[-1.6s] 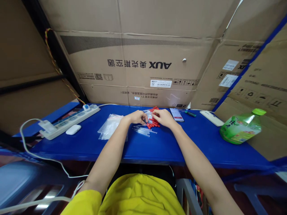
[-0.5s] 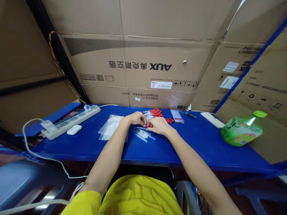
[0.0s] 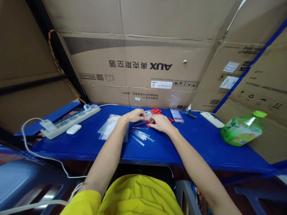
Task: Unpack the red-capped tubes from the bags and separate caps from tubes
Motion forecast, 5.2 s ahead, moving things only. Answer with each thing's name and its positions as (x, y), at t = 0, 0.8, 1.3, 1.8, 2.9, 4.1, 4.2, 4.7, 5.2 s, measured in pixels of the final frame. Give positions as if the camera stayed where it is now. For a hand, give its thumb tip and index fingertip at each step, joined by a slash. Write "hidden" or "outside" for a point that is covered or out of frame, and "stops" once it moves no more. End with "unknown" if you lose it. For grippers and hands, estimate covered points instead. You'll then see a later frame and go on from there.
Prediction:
red-capped clear tube: (148, 121) (150, 114) (152, 111) (153, 111) (154, 111) (155, 109) (155, 109) (155, 109) (158, 108)
left hand: (146, 120)/(145, 120) (149, 114)/(150, 117) (152, 114)/(153, 116) (153, 112)/(154, 112) (154, 114)/(155, 115) (154, 111)/(154, 114) (154, 111)/(155, 114) (155, 110)/(156, 112) (157, 109)/(157, 113)
right hand: (149, 124)/(150, 122) (151, 115)/(151, 115) (153, 114)/(153, 114) (156, 112)/(155, 113) (157, 114)/(155, 114) (158, 110)/(158, 113) (158, 111)/(157, 113) (156, 110)/(156, 112) (159, 109)/(158, 104)

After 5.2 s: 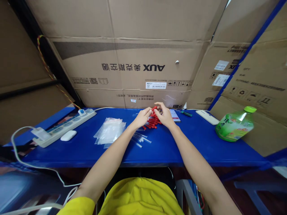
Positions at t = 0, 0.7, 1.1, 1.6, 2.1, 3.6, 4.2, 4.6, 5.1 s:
left hand: (153, 110)/(153, 114) (154, 114)/(148, 118) (154, 114)/(147, 117) (154, 112)/(147, 116) (154, 113)/(148, 117) (151, 114)/(150, 116) (150, 114)/(150, 114) (152, 114)/(151, 116) (150, 108)/(149, 110)
right hand: (155, 110)/(154, 105) (153, 116)/(152, 115) (153, 116)/(151, 115) (153, 115)/(151, 114) (155, 115)/(151, 113) (153, 115)/(151, 116) (153, 114)/(152, 114) (153, 114)/(151, 113) (180, 107)/(183, 104)

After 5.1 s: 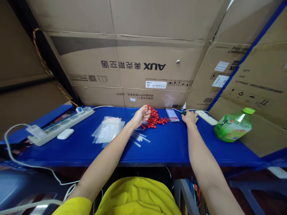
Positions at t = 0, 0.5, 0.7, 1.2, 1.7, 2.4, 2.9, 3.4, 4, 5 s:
green-handled screwdriver: (184, 112) (174, 102) (152, 109) (145, 116) (145, 116) (144, 115) hidden hidden hidden hidden
red-capped clear tube: (148, 107) (138, 103) (136, 104) (136, 103) (137, 103) (140, 103) (141, 104) (142, 103) (144, 103) (148, 105)
left hand: (150, 107)/(149, 109) (139, 99)/(139, 102) (136, 100)/(136, 102) (135, 99)/(137, 102) (138, 99)/(139, 103) (140, 99)/(141, 103) (141, 100)/(142, 105) (142, 99)/(144, 104) (143, 99)/(146, 104) (149, 107)/(151, 104)
right hand: (180, 107)/(182, 104) (171, 103)/(172, 101) (151, 111)/(149, 106) (143, 117)/(139, 110) (144, 116)/(140, 111) (143, 117)/(145, 108) (146, 117)/(143, 106) (146, 117)/(144, 105) (147, 116)/(146, 104) (153, 114)/(150, 107)

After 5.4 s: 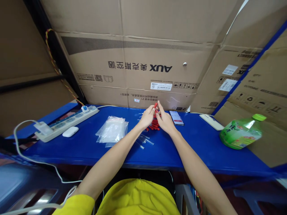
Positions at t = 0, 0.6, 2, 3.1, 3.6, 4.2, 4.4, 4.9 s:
green-handled screwdriver: hidden hidden hidden hidden hidden (167, 112) (167, 111) (176, 113)
red-capped clear tube: (155, 107) (155, 109) (154, 110) (154, 112) (153, 111) (155, 111) (156, 112) (146, 116)
left hand: (156, 108)/(158, 108) (154, 110)/(158, 112) (154, 112)/(157, 113) (155, 115)/(156, 117) (154, 109)/(151, 109) (158, 111)/(155, 115) (161, 113)/(158, 118) (148, 120)/(147, 121)
right hand: (157, 113)/(158, 101) (158, 114)/(157, 105) (156, 113)/(154, 107) (155, 114)/(153, 112) (157, 114)/(153, 112) (161, 113)/(160, 109) (160, 117)/(159, 113) (171, 118)/(172, 118)

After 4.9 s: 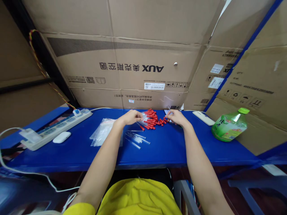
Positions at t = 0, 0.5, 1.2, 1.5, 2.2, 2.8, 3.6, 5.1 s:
green-handled screwdriver: (170, 112) (172, 114) (185, 111) (184, 114) (181, 122) stops
red-capped clear tube: (141, 116) (136, 125) hidden hidden hidden hidden hidden hidden
red-capped clear tube: (140, 126) (140, 126) (140, 126) (140, 127) (144, 118) (147, 114) (149, 107) (157, 104)
left hand: (143, 120)/(142, 121) (138, 128)/(139, 126) (138, 127)/(141, 125) (138, 127)/(140, 126) (145, 118)/(144, 120) (148, 115)/(146, 120) (136, 105)/(145, 105) unknown
right hand: (165, 117)/(166, 116) (166, 116)/(169, 120) (183, 117)/(185, 115) (182, 115)/(184, 112) (144, 119)/(145, 118) (147, 117)/(149, 116) (152, 112)/(151, 113) (158, 108)/(158, 110)

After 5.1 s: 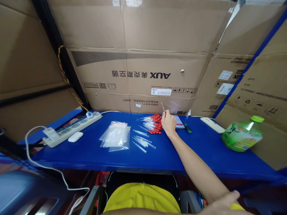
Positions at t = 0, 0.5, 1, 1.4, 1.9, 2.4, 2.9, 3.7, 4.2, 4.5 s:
red-capped clear tube: (164, 109) (154, 112) (156, 115) (155, 116) (153, 116) (147, 119) (152, 112) (159, 116) (161, 117) (162, 119)
right hand: (164, 113)/(164, 114) (161, 114)/(159, 116) (157, 118)/(157, 119) (157, 118)/(156, 121) (154, 117)/(152, 119) (148, 121)/(147, 124) (157, 118)/(156, 121) (162, 113)/(162, 121) (162, 113)/(164, 123) (165, 111)/(167, 120)

